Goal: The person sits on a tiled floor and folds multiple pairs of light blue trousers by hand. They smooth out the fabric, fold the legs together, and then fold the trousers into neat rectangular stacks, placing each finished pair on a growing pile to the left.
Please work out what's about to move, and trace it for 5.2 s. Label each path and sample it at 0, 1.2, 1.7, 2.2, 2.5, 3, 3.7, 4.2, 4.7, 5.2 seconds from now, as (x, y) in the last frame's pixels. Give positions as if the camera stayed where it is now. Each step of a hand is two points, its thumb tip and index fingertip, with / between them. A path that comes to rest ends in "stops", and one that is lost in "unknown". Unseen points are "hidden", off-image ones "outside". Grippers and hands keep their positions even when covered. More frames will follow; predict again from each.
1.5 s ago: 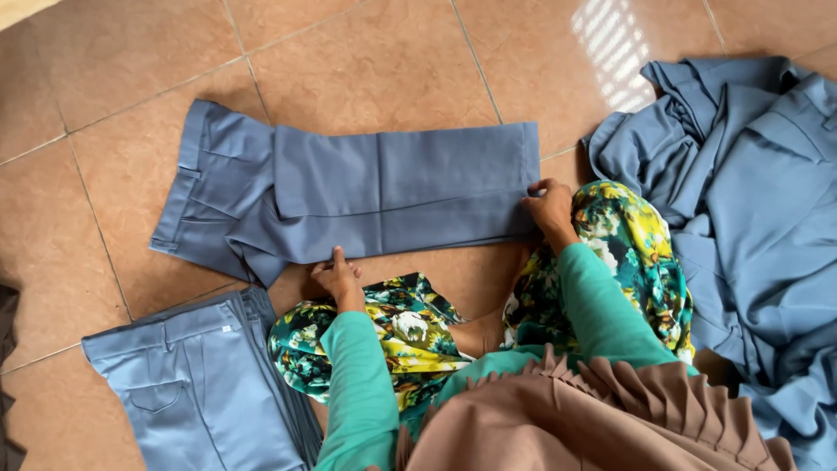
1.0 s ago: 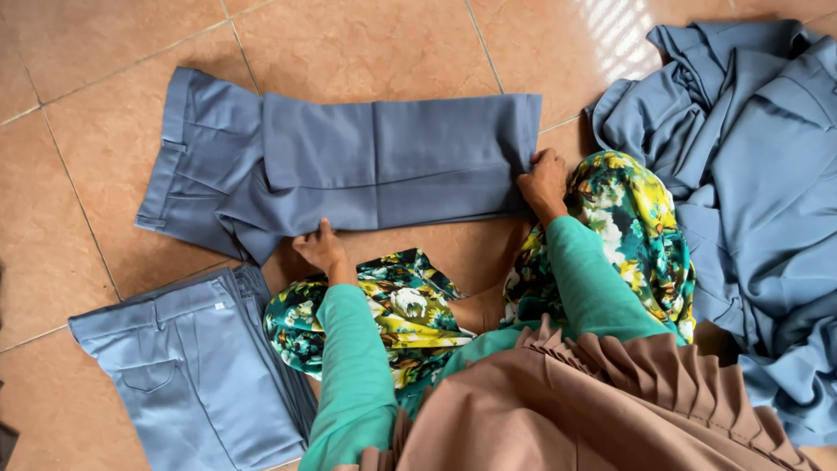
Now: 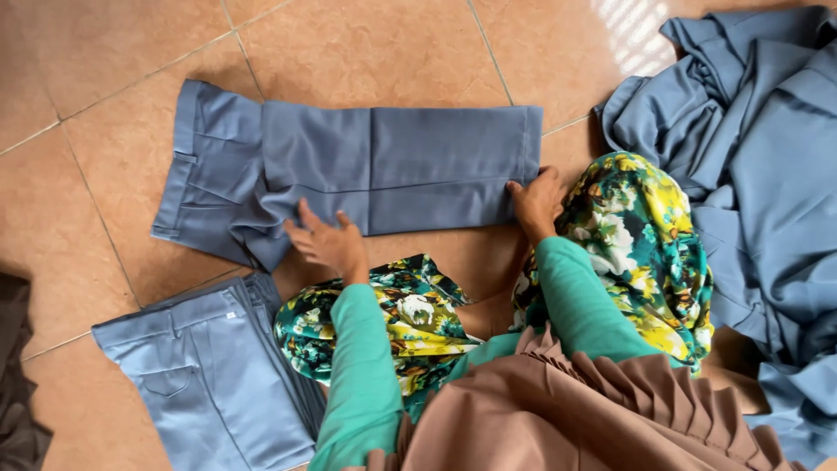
light blue trousers: (353, 170) (428, 154) (398, 172) (394, 171) (403, 161) (429, 143) (419, 162) (407, 163) (399, 166) (406, 164)
left hand: (340, 217)/(300, 203) (546, 161)/(554, 147) (414, 187)/(395, 178) (403, 204)/(399, 185) (419, 201)/(412, 175) (414, 168)/(422, 157) (375, 204)/(331, 186) (391, 211)/(370, 193) stops
right hand: (509, 183)/(541, 173) (564, 99)/(588, 31) (551, 161)/(570, 126) (557, 164)/(567, 144) (548, 122)/(557, 86) (421, 138)/(431, 75) (497, 185)/(495, 165) (446, 160)/(442, 134) (393, 142)/(394, 111) (443, 208)/(436, 181)

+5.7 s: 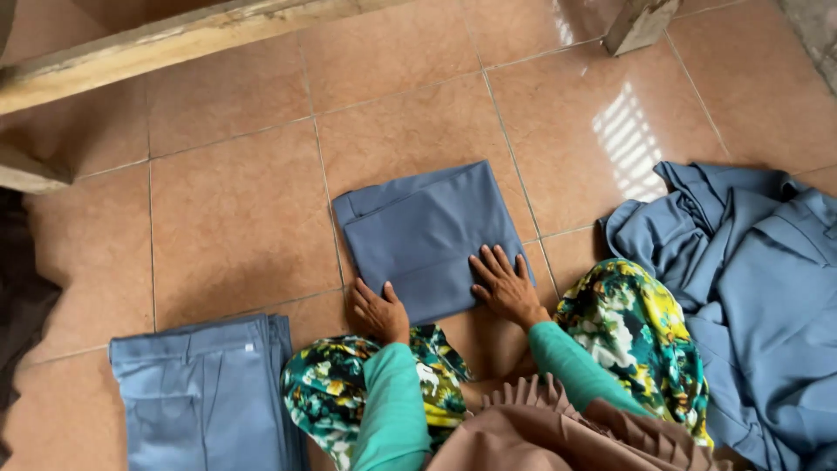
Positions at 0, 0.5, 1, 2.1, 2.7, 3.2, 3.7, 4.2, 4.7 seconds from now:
light blue trousers: (429, 239) (428, 276) (438, 275) (434, 294) (195, 350) (199, 429) outside hidden hidden
left hand: (388, 285)/(357, 279) (398, 295)/(371, 290) (461, 249)/(454, 235) (432, 326)/(417, 319) (186, 419)/(168, 416) outside (250, 364)/(200, 363) (373, 282)/(349, 260) (641, 296)/(653, 274)
right hand: (472, 289)/(471, 257) (502, 310)/(481, 276) (476, 321)/(479, 304) (509, 249)/(506, 255) (281, 214)/(285, 185) (249, 358)/(261, 319) (278, 326)/(265, 296) (410, 266)/(416, 236) (669, 277)/(685, 264)

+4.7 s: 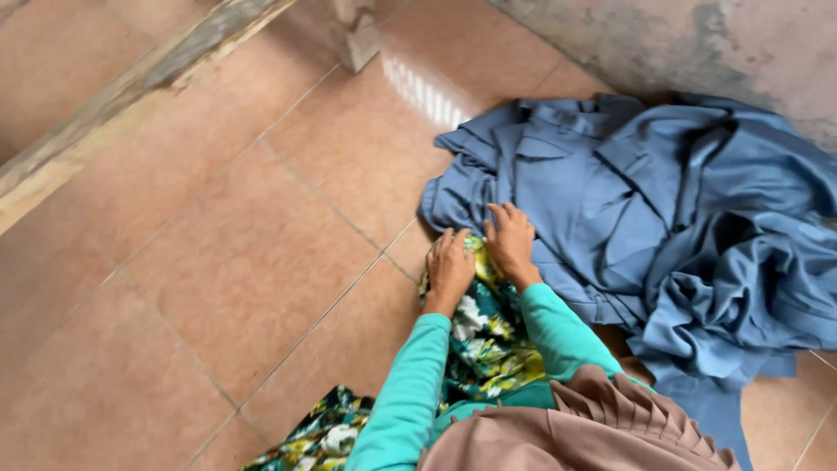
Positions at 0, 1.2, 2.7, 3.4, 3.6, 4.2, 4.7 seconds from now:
light blue trousers: (588, 164) (550, 142) (343, 255) (314, 287) (294, 301) (288, 321) (261, 346)
left hand: (472, 253)/(470, 230) (470, 211)/(460, 211) (231, 344)/(241, 352) (196, 381)/(212, 390) (175, 393)/(174, 422) (288, 367)/(324, 359) outside/(187, 455)
right hand: (486, 223)/(490, 206) (438, 141)/(440, 127) (265, 289)/(258, 282) (322, 355)/(306, 362) (335, 351)/(337, 348) (317, 365)/(328, 364) (338, 343)/(344, 344)

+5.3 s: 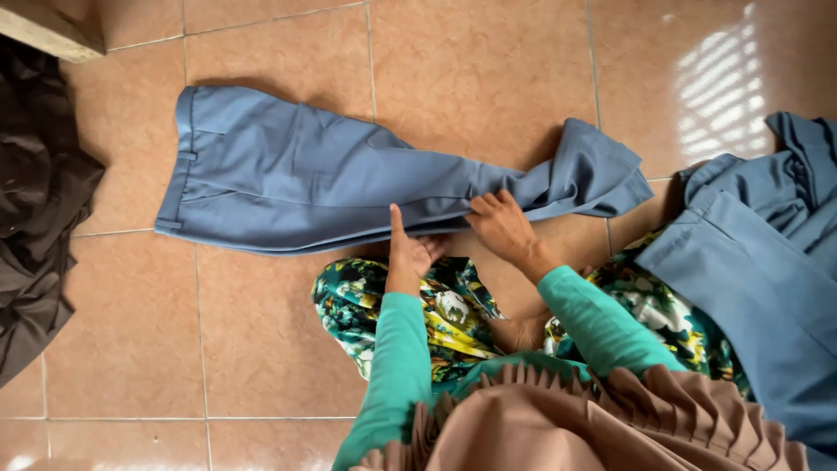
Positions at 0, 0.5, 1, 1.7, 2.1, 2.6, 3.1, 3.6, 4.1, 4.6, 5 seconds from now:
light blue trousers: (392, 181) (384, 160) (386, 167) (382, 179) (387, 177) (377, 181) (390, 173) (401, 177) (412, 159) stops
left hand: (392, 203)/(432, 220) (311, 136)/(325, 135) (283, 195)/(308, 201) (411, 241)/(410, 224) (398, 231)/(393, 225) (398, 242)/(398, 238) (403, 237)/(406, 230) (485, 212)/(487, 193) (452, 137)/(446, 115) (475, 128)/(468, 103) (481, 168)/(472, 143)
right hand: (469, 216)/(479, 226) (562, 150)/(561, 161) (542, 242)/(526, 227) (549, 204)/(570, 193) (572, 193)/(577, 199) (564, 231)/(579, 231) (578, 202)/(600, 188) (559, 185)/(572, 159) (590, 175)/(608, 150) (593, 169)/(609, 144) (620, 185)/(670, 160)

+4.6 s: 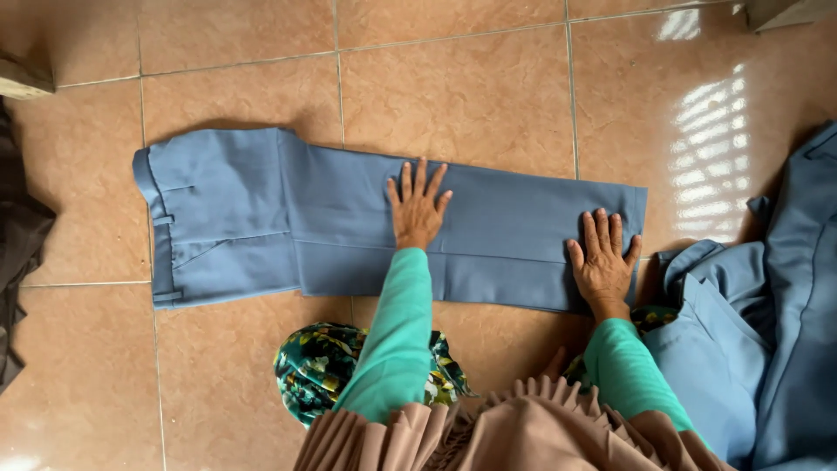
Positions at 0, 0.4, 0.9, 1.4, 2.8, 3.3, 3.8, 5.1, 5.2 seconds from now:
light blue trousers: (386, 229) (387, 223) (406, 235) (411, 257) (507, 266) (474, 237) (471, 230) (465, 243) (466, 245)
left hand: (450, 193)/(444, 165) (454, 238)/(446, 211) (461, 266)/(454, 247) (531, 270)/(535, 272) (516, 299)/(516, 267) (404, 263)/(404, 257) (393, 281)/(372, 259) (429, 288)/(413, 262) (429, 288)/(414, 262)
right hand: (570, 243)/(588, 215) (599, 252)/(650, 231) (632, 268)/(643, 251) (564, 273)/(607, 224) (664, 295)/(665, 272) (463, 302)/(462, 269) (529, 305)/(532, 277) (534, 170)/(551, 146) (539, 169)/(546, 147)

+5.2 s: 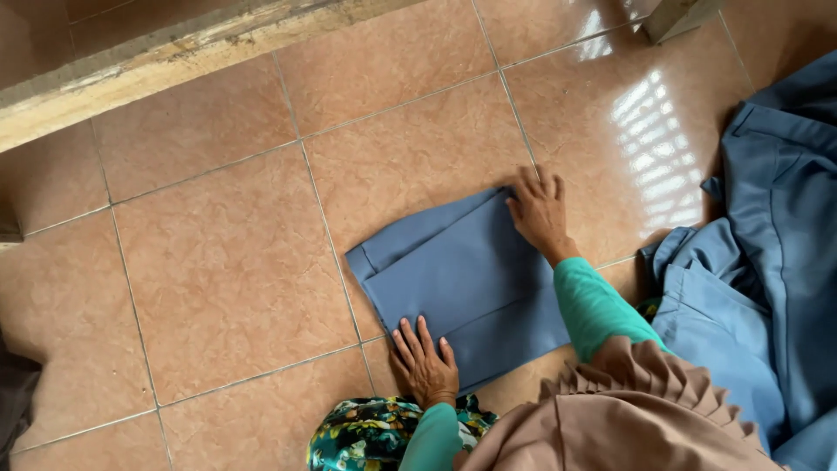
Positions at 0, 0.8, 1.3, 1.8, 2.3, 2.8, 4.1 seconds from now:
light blue trousers: (464, 288) (469, 282) (461, 279) (455, 278) (473, 284) (399, 355) (418, 324)
left hand: (441, 339)/(419, 317) (442, 337)/(421, 316) (442, 340)/(421, 319) (424, 331)/(381, 326) (447, 347)/(407, 344) (424, 390)/(357, 382) (374, 397)/(351, 382)
right hand: (511, 200)/(512, 179) (520, 201)/(516, 192) (525, 313)/(530, 282) (524, 305)/(528, 273) (522, 371)/(523, 314) (499, 381)/(485, 379) (503, 268)/(515, 278)

